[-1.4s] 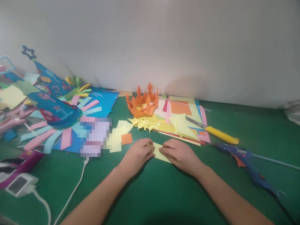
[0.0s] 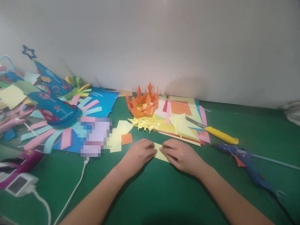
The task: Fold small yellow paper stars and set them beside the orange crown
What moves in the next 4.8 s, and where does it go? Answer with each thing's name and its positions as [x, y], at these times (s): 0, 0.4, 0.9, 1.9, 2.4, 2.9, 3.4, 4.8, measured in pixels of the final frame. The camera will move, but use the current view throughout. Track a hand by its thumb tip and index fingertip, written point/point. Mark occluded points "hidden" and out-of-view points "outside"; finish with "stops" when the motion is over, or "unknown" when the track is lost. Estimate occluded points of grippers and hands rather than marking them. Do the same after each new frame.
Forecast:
left hand: [156, 153]/[157, 156] [157, 153]/[157, 156] [156, 153]/[156, 156] [156, 152]/[155, 155] [156, 152]/[155, 155] [155, 153]/[155, 154] [155, 153]/[155, 151] [154, 147]/[153, 146]
right hand: [164, 153]/[160, 154] [166, 153]/[160, 155] [167, 154]/[160, 154] [163, 152]/[161, 155] [168, 153]/[172, 159] [165, 151]/[162, 148] [160, 152]/[156, 145] [163, 148]/[162, 150]

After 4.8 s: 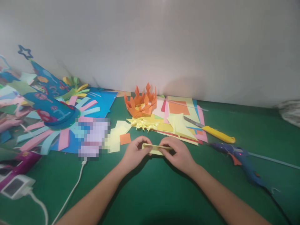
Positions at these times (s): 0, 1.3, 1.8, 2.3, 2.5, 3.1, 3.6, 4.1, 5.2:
pale yellow folded paper: [156, 149] [157, 149] [157, 150] [158, 151] [157, 151] [160, 149] [159, 150] [157, 153] [153, 154]
left hand: [152, 147]/[151, 146] [156, 150]/[155, 154] [156, 151]/[156, 154] [154, 153]/[151, 157] [155, 151]/[151, 154] [151, 153]/[148, 155] [152, 144]/[148, 148] [158, 149]/[155, 149] [155, 145]/[153, 143]
right hand: [161, 148]/[160, 149] [160, 148]/[159, 142] [159, 149]/[160, 148] [164, 143]/[166, 145] [167, 141]/[166, 138] [167, 138]/[168, 143] [164, 142]/[164, 143] [162, 145]/[159, 130] [160, 151]/[154, 150]

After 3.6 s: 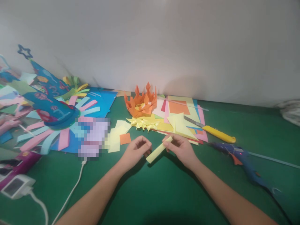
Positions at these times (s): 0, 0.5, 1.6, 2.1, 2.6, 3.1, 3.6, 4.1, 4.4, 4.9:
pale yellow folded paper: [159, 150] [156, 153] [153, 154] [152, 149] [153, 150] stops
left hand: [152, 143]/[148, 148] [158, 149]/[155, 149] [155, 145]/[153, 143] [156, 151]/[153, 146] [156, 150]/[153, 149] [154, 144]/[151, 147] [153, 143]/[151, 144] [153, 145]/[152, 145] [152, 146]/[149, 147] [150, 145]/[148, 148]
right hand: [164, 142]/[164, 142] [162, 145]/[159, 130] [160, 151]/[154, 150] [157, 149]/[159, 152] [157, 149]/[161, 150] [157, 148]/[158, 148] [157, 149]/[158, 150] [157, 148]/[163, 152] [158, 146]/[160, 151] [161, 146]/[161, 143]

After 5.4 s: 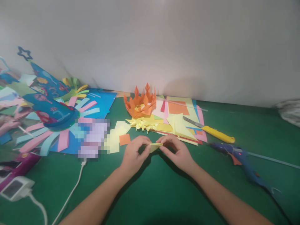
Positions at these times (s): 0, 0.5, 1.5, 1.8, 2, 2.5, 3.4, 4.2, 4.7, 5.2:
right hand: [161, 146]/[161, 144] [159, 147]/[159, 147] [160, 143]/[160, 141] [161, 142]/[161, 144] [161, 141]/[162, 144] [158, 148]/[160, 148] [156, 147]/[162, 153] [149, 157]/[149, 156] [153, 151]/[155, 154] [158, 145]/[158, 147]

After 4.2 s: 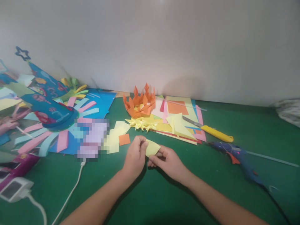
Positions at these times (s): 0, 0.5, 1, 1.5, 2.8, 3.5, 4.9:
pale yellow folded paper: [152, 148] [154, 145] [156, 144] [158, 141] [154, 144] [155, 142] [154, 140]
left hand: [144, 142]/[146, 145] [153, 148]/[149, 142] [152, 148]/[149, 150] [151, 146]/[147, 142] [150, 149]/[153, 142] [152, 145]/[152, 146] [151, 145]/[149, 144]
right hand: [148, 156]/[148, 155] [152, 151]/[154, 154] [158, 144]/[157, 146] [160, 141]/[164, 136] [160, 145]/[157, 145] [156, 145]/[157, 147] [157, 143]/[161, 146]

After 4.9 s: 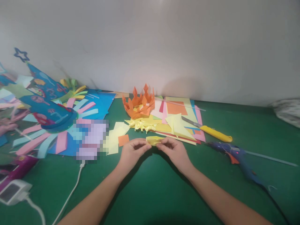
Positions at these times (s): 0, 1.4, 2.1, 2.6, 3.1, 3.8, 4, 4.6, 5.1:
pale yellow folded paper: [154, 141] [154, 147] [152, 148] [149, 145] [153, 141] [151, 140] [151, 141] [153, 142] [150, 144]
left hand: [150, 145]/[149, 145] [151, 146]/[148, 146] [151, 148]/[148, 147] [149, 145]/[145, 144] [152, 147]/[150, 142] [152, 146]/[147, 145] [152, 146]/[144, 143] [146, 148]/[151, 148] [144, 151]/[151, 152]
right hand: [156, 144]/[160, 146] [157, 144]/[158, 144] [157, 144]/[157, 143] [154, 149]/[153, 145] [157, 145]/[154, 142] [156, 145]/[154, 148] [156, 146]/[155, 145] [158, 147]/[155, 147] [158, 150]/[155, 149]

